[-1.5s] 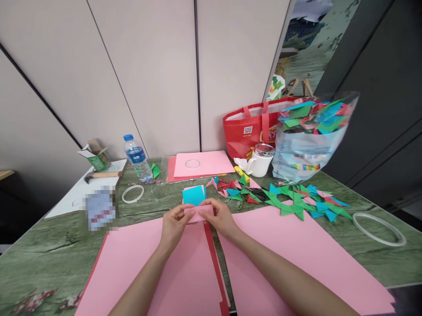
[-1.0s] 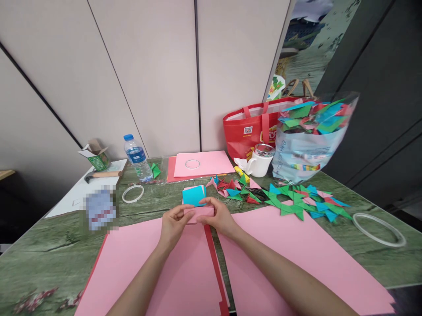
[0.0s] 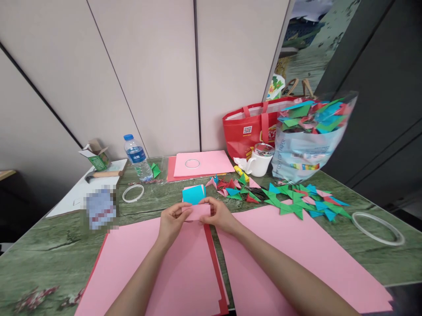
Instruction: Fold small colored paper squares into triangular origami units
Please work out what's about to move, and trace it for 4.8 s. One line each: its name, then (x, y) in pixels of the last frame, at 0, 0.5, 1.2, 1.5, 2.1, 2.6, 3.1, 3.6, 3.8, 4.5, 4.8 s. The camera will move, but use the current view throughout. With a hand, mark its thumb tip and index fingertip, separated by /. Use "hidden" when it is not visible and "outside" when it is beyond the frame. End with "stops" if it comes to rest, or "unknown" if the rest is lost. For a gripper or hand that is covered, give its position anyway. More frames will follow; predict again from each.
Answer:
left hand: (192, 210)/(192, 206) (191, 208)/(189, 204) (191, 209)/(190, 206) (193, 213)/(194, 204) (194, 214)/(195, 207) (192, 213)/(192, 205) (199, 218)/(196, 202) (202, 217)/(203, 211) (200, 217)/(206, 210) (193, 213)/(195, 194) (192, 210)/(187, 191)
right hand: (200, 221)/(199, 206) (200, 218)/(200, 203) (201, 211)/(201, 199) (200, 212)/(200, 205) (199, 223)/(198, 204) (205, 214)/(203, 201) (202, 211)/(198, 211) (204, 207)/(201, 205) stops

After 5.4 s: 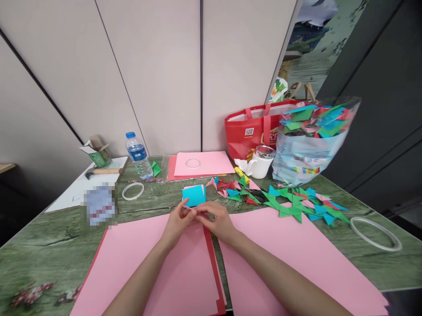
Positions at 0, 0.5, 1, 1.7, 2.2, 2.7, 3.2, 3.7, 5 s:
left hand: (196, 209)/(192, 198) (195, 208)/(199, 205) (196, 210)/(200, 206) (194, 212)/(193, 196) (196, 212)/(196, 202) (191, 208)/(194, 203) (198, 214)/(201, 205) (197, 214)/(198, 210) (195, 212)/(198, 208)
right hand: (197, 217)/(194, 214) (197, 217)/(195, 206) (196, 222)/(195, 204) (193, 229)/(190, 206) (200, 212)/(196, 207) (203, 216)/(199, 212) (200, 210)/(202, 202) (199, 212)/(198, 206) (200, 210)/(199, 207)

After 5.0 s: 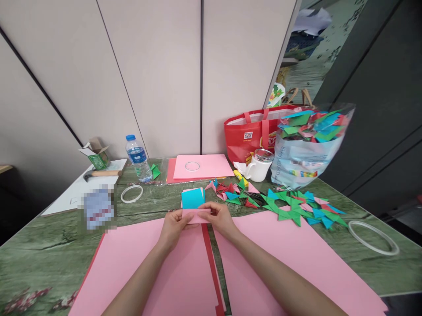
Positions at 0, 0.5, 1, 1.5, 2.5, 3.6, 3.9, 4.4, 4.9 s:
left hand: (194, 215)/(198, 212) (194, 214)/(197, 210) (194, 215)/(198, 213) (201, 224)/(200, 219) (199, 221)/(198, 199) (197, 221)/(199, 212) (199, 221)/(201, 212) (196, 218)/(198, 208) (193, 217)/(194, 216)
right hand: (200, 213)/(198, 211) (200, 213)/(199, 210) (200, 214)/(199, 212) (200, 213)/(201, 216) (202, 211)/(202, 214) (201, 222)/(200, 208) (201, 222)/(201, 202) (207, 215)/(206, 198) (214, 197)/(212, 196)

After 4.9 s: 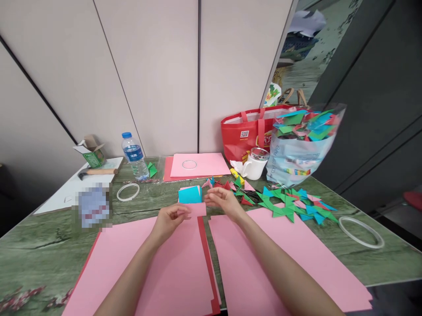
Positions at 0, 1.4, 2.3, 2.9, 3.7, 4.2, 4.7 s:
left hand: (189, 215)/(191, 213) (190, 211)/(188, 212) (195, 222)/(203, 217) (193, 213)/(183, 193) (193, 213)/(193, 208) (193, 213)/(193, 210) (194, 215)/(193, 213)
right hand: (211, 195)/(209, 193) (192, 223)/(192, 203) (199, 211)/(196, 205) (195, 223)/(192, 207) (194, 221)/(193, 206) (193, 222)/(193, 206) (194, 219)/(192, 212)

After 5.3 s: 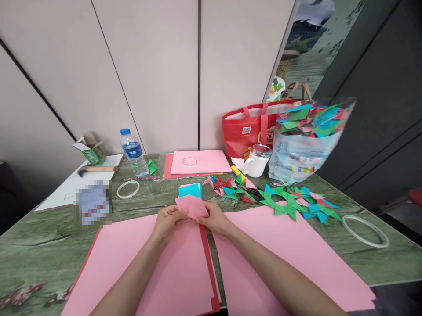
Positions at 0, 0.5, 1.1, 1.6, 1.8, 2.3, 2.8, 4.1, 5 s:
small pink paper square: (193, 207) (198, 210) (196, 205) (194, 204) (195, 205) (194, 203) (194, 198) stops
left hand: (190, 210)/(188, 211) (190, 209)/(181, 190) (189, 208)/(188, 193) (186, 207)/(188, 199) (186, 207)/(188, 200) (185, 207)/(188, 200) (186, 207)/(188, 199) (186, 206)/(190, 202) (191, 213)/(193, 206)
right hand: (196, 220)/(190, 211) (199, 209)/(200, 197) (200, 207)/(197, 201) (198, 221)/(190, 207) (197, 220)/(192, 210) (193, 222)/(193, 214) (195, 209)/(199, 208) (196, 208)/(194, 207) (195, 209)/(194, 208)

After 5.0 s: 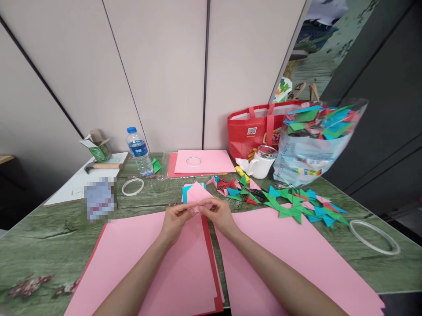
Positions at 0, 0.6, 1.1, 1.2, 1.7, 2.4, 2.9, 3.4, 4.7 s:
small pink paper square: (198, 197) (196, 196) (196, 203) (198, 212) (195, 210) (198, 205) (198, 204) (198, 201) (201, 204)
left hand: (196, 211)/(197, 204) (194, 209)/(193, 202) (189, 208)/(189, 205) (191, 211)/(192, 208) (190, 209)/(193, 197) (190, 206)/(193, 196) (190, 206)/(194, 197) (194, 209)/(194, 198) (198, 212)/(199, 206)
right hand: (200, 208)/(198, 207) (203, 210)/(206, 199) (211, 203)/(210, 201) (210, 201)/(205, 201) (203, 207)/(198, 203) (196, 223)/(196, 212) (197, 219)/(196, 215) (198, 210)/(202, 210) (198, 209)/(212, 204)

